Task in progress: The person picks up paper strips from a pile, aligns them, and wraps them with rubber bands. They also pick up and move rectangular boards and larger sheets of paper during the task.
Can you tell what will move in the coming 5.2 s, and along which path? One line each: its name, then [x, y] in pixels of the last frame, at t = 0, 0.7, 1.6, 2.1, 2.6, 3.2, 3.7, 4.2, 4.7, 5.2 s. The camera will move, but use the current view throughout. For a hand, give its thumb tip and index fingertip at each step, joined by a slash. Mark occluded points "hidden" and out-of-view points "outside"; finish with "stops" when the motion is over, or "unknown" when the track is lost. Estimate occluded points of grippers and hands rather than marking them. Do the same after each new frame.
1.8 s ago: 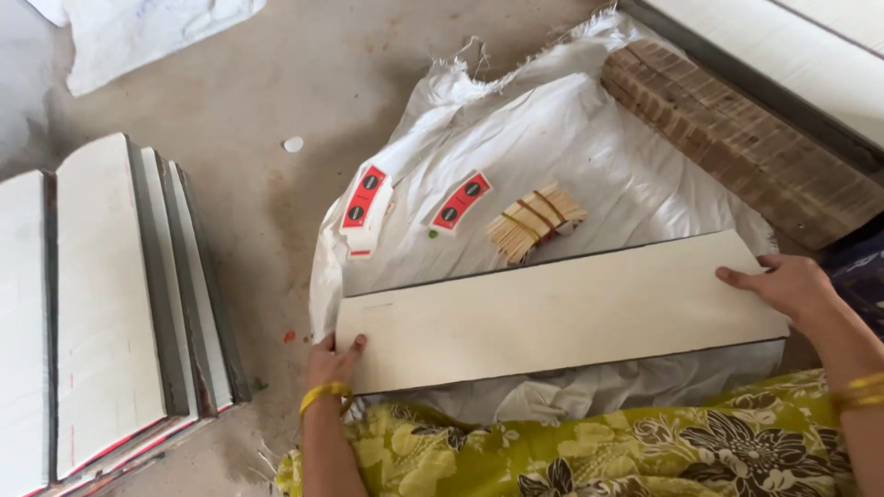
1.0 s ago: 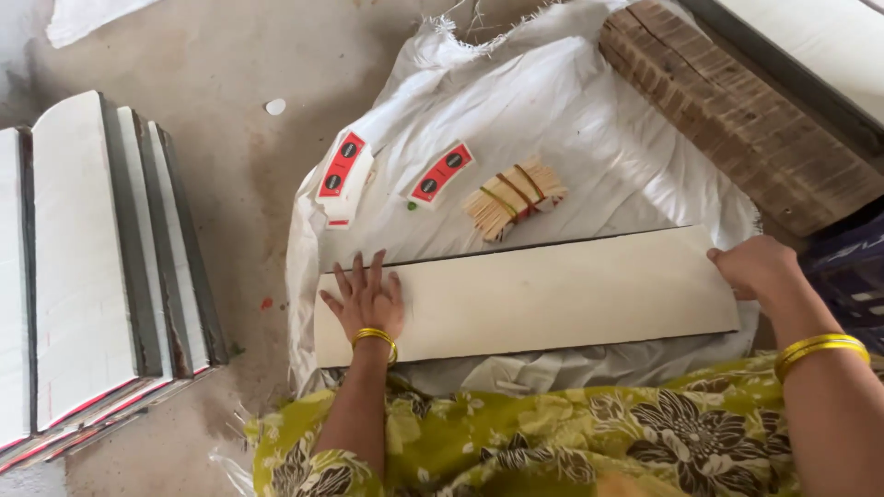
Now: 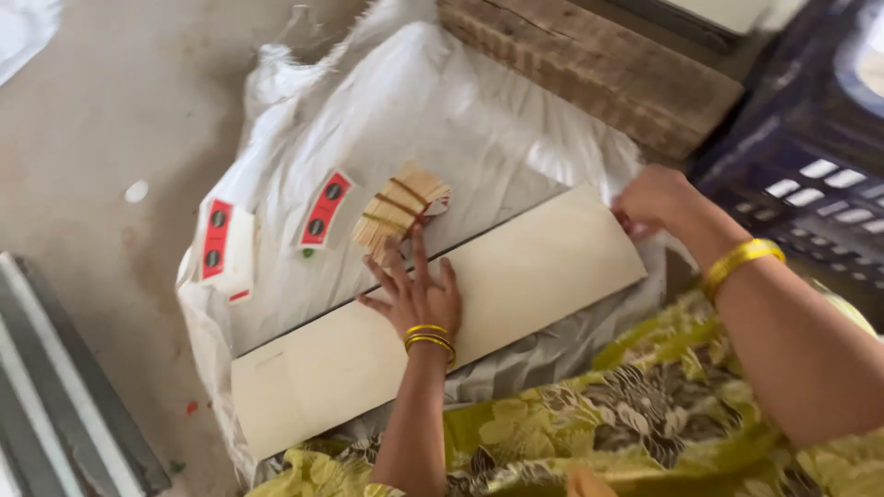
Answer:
long white stack of paper blanks: [442, 318] [443, 317] [470, 295] [458, 324] stops
bunch of red and white paper strips: [325, 210] [325, 210] [325, 210] [325, 210] [325, 210] [341, 208] [345, 204] [295, 237] outside outside
left hand: [448, 262]/[417, 226] [547, 224]/[523, 182] [493, 206]/[489, 190] [236, 400]/[228, 379] [247, 366]/[229, 350] [353, 226]/[328, 218] [356, 226]/[322, 207] [290, 252]/[274, 239] outside/[455, 476] outside
right hand: [627, 221]/[620, 224] [617, 241]/[623, 236] [601, 232]/[590, 224] [651, 212]/[655, 218] [639, 212]/[645, 215] [611, 231]/[637, 237] [608, 232]/[642, 231] [602, 241]/[642, 231] outside/[417, 484] outside

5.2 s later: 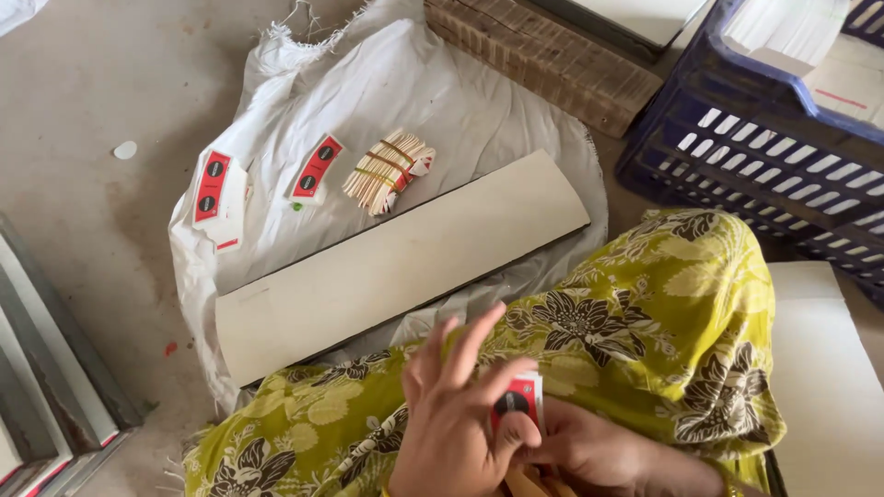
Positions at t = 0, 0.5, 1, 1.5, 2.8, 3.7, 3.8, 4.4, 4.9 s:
bunch of red and white paper strips: [518, 411] [491, 354] [488, 196] [470, 195] [206, 479] [237, 494] [237, 495] [238, 495] [292, 334]
left hand: [552, 422]/[526, 361] [441, 325]/[418, 272] [335, 188]/[315, 179] [335, 194]/[312, 186] [193, 496]/[192, 482] outside outside outside [281, 347]/[283, 322]
right hand: [510, 455]/[495, 437] [477, 368]/[466, 365] [469, 188]/[459, 183] [448, 189]/[439, 189] [318, 414]/[304, 355] [276, 472]/[236, 458] [276, 471]/[236, 459] [296, 456]/[256, 456] [322, 343]/[297, 330]

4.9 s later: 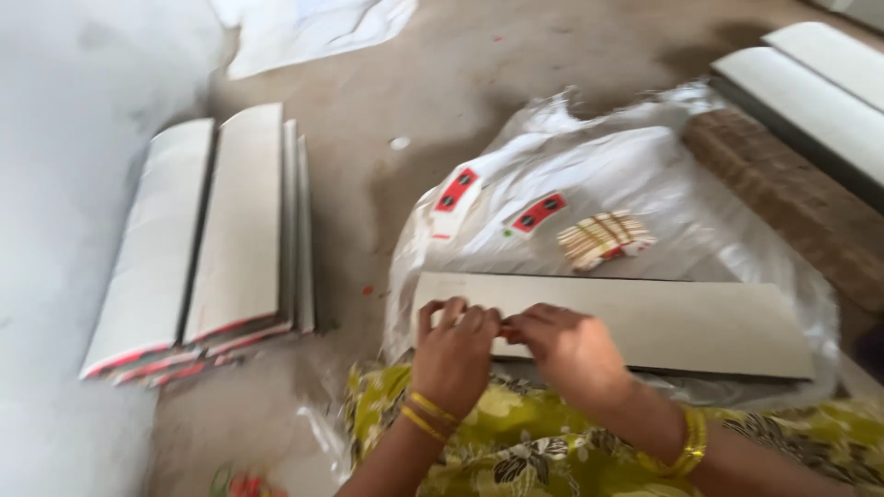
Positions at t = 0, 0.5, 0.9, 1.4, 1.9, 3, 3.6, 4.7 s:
bunch of red and white paper strips: [506, 329] [710, 275] [786, 331] [776, 335] [760, 345] [766, 350] [750, 328] [761, 327]
left hand: [481, 337]/[491, 318] [674, 277]/[701, 244] [757, 310]/[745, 263] [776, 310]/[740, 244] [779, 306]/[749, 241] [773, 298]/[745, 232] [760, 299]/[734, 230] [791, 324]/[731, 245]
right hand: [520, 348]/[509, 328] [709, 281]/[725, 285] [793, 312]/[797, 312] [783, 316]/[782, 311] [757, 311]/[755, 311] [747, 311]/[755, 311] [758, 350]/[767, 331] [793, 355]/[784, 351]

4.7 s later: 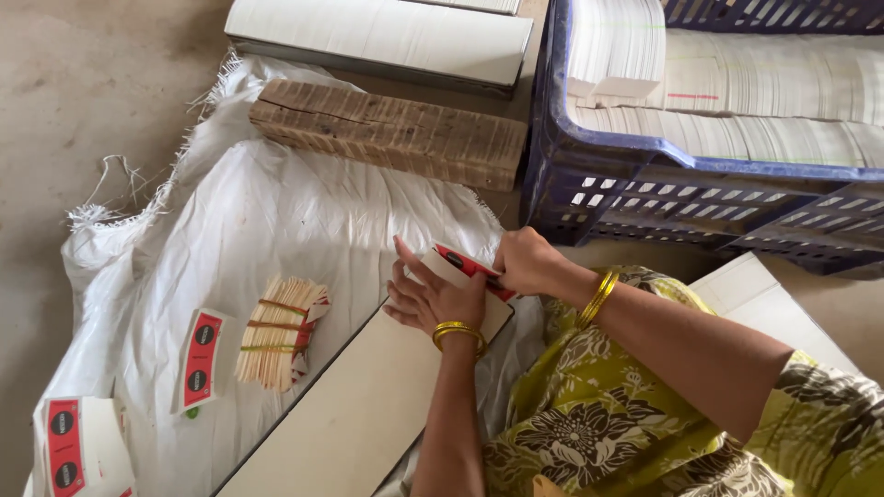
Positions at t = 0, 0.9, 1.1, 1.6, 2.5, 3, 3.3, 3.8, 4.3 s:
bunch of red and white paper strips: [477, 272] [471, 276] [467, 277] [470, 274] [473, 259] [468, 260] [468, 268] [463, 253] outside
left hand: [488, 270]/[393, 239] [492, 288]/[395, 265] [493, 290]/[396, 266] [500, 293]/[397, 266] [496, 298]/[401, 262] [476, 290]/[392, 249] [459, 263]/[383, 227] [435, 273]/[394, 236] outside
right hand: [510, 280]/[503, 278] [499, 290]/[499, 287] [499, 290]/[500, 287] [502, 300]/[512, 291] [501, 253]/[506, 246] [483, 269]/[492, 258] [443, 260]/[458, 250] [450, 249]/[449, 243] [622, 421]/[583, 371]

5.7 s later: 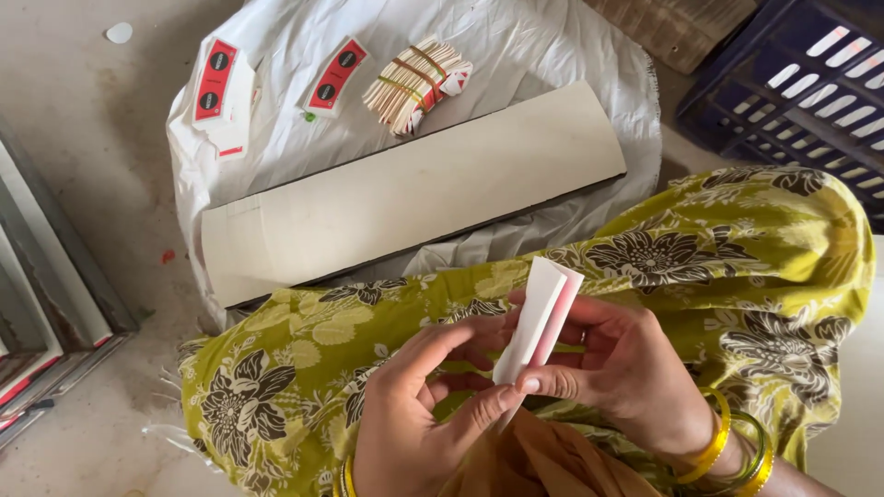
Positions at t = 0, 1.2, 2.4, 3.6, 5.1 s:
bunch of red and white paper strips: [536, 331] [529, 327] [445, 251] [250, 404] [644, 124]
left hand: [523, 385]/[505, 322] [490, 355]/[483, 299] [405, 311]/[399, 268] [177, 487]/[146, 444] [616, 120]/[585, 40]
right hand: [532, 382]/[514, 309] [529, 353]/[510, 307] [428, 274]/[428, 265] [271, 406]/[251, 377] [657, 98]/[660, 99]

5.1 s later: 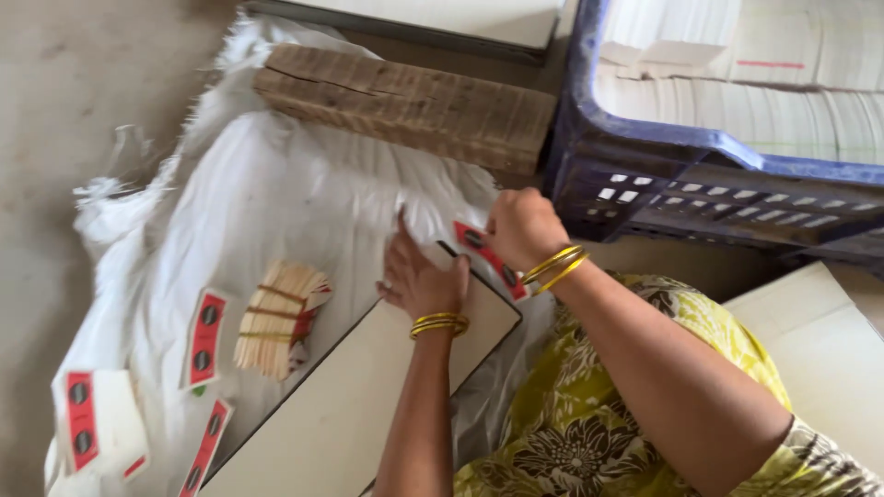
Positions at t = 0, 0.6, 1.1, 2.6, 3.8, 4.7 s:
bunch of red and white paper strips: [490, 260] [488, 271] [493, 269] [473, 259] [474, 264] [480, 273]
left hand: [466, 264]/[396, 216] [465, 252]/[380, 213] [455, 242]/[377, 205] [493, 258]/[396, 242] [493, 282]/[406, 258] [493, 297]/[419, 278]
right hand: [487, 234]/[492, 231] [479, 253]/[481, 244] [460, 246]/[469, 237] [503, 288]/[497, 247] [514, 301]/[516, 282] [513, 303]/[524, 294]

